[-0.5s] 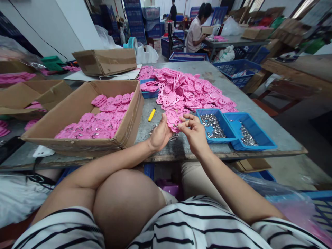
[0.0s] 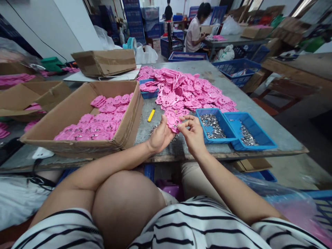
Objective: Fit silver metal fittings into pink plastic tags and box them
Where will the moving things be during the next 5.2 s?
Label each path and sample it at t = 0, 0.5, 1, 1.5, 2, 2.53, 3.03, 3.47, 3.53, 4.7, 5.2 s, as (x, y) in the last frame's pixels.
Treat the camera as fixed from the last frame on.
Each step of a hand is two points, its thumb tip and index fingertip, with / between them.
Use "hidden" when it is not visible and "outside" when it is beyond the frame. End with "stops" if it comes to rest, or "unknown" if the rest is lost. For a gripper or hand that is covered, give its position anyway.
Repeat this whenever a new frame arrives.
pink plastic tag: (173, 122) (174, 124) (175, 125) (175, 127) (172, 128) (172, 128) (169, 123) (172, 126) (173, 126) (175, 128) (175, 129)
small silver metal fitting: hidden hidden hidden (216, 117) (179, 130) (180, 132) (178, 128) (177, 127) (177, 127) hidden hidden
left hand: (167, 110)/(181, 109) (172, 112)/(179, 116) (182, 130)/(183, 118) (181, 132)/(180, 122) (182, 132)/(178, 123) (181, 133)/(179, 123) (182, 128)/(176, 119) (165, 108)/(183, 114) (165, 107)/(183, 114) (167, 109)/(185, 117) (171, 111)/(184, 118)
right hand: (177, 125)/(179, 129) (213, 114)/(212, 113) (213, 128)/(210, 130) (216, 116)/(214, 120) (180, 128)/(180, 133) (180, 131)/(181, 134) (176, 126)/(181, 129) (177, 125)/(180, 131) (176, 125)/(180, 131) (235, 124)/(236, 123) (236, 130)/(233, 131)

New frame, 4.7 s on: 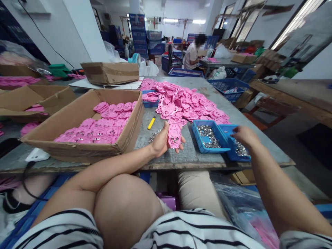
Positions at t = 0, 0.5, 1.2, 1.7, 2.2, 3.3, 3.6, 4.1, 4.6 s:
small silver metal fitting: hidden hidden (212, 129) (179, 137) (178, 139) (177, 134) (178, 136) (179, 134) (178, 137)
left hand: (169, 118)/(184, 126) (172, 120)/(183, 127) (185, 137)/(181, 134) (182, 141)/(179, 132) (179, 139)/(176, 131) (180, 138)/(175, 129) (180, 137)/(176, 127) (175, 135)/(180, 125) (178, 136)/(183, 126)
right hand: (229, 135)/(229, 135) (230, 142)/(227, 142) (209, 129)/(213, 132) (182, 137)/(180, 139) (178, 138)/(177, 140) (181, 136)/(178, 133) (177, 133)/(181, 136) (180, 133)/(182, 138) (179, 136)/(180, 139)

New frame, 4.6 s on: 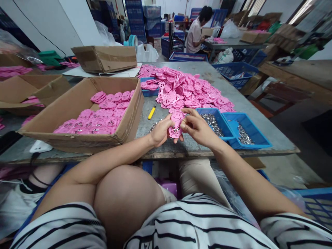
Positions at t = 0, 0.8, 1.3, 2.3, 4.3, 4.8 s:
pink plastic tag: (176, 124) (176, 127) (177, 125) (177, 113) hidden hidden
left hand: (179, 125)/(184, 114) (179, 126)/(184, 119) (183, 132)/(184, 121) (179, 122)/(179, 112) (106, 88)/(107, 87) unknown
right hand: (180, 125)/(182, 128) (180, 127)/(183, 131) (180, 126)/(182, 129) (187, 134)/(186, 137) (186, 136)/(185, 144) (183, 138)/(184, 143)

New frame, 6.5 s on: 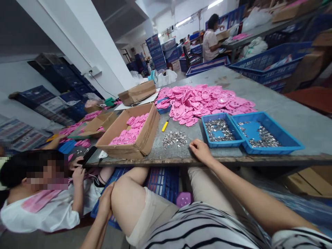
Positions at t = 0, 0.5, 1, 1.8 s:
left hand: (113, 185)/(115, 183) (134, 172)/(135, 169) (157, 174)/(155, 168) (161, 175)/(157, 168)

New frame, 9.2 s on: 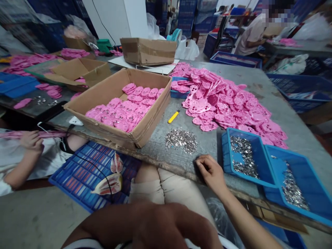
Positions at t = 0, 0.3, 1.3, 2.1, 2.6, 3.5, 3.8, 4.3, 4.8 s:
pink plastic tag: (209, 127) (209, 127) hidden hidden (205, 133) stops
left hand: outside (189, 225)/(186, 216) (144, 201)/(148, 203) (146, 199)/(147, 200) (150, 203)/(148, 196) (147, 201)/(148, 205) (138, 203)/(151, 190) (143, 203)/(148, 198) (154, 196)/(157, 192)
right hand: (197, 161)/(197, 166) (199, 160)/(196, 158) (201, 134)/(199, 136) (201, 134)/(198, 134) (206, 133)/(203, 128) (208, 135)/(203, 130) (208, 134)/(204, 131) (207, 133)/(203, 131) (204, 133)/(205, 127)

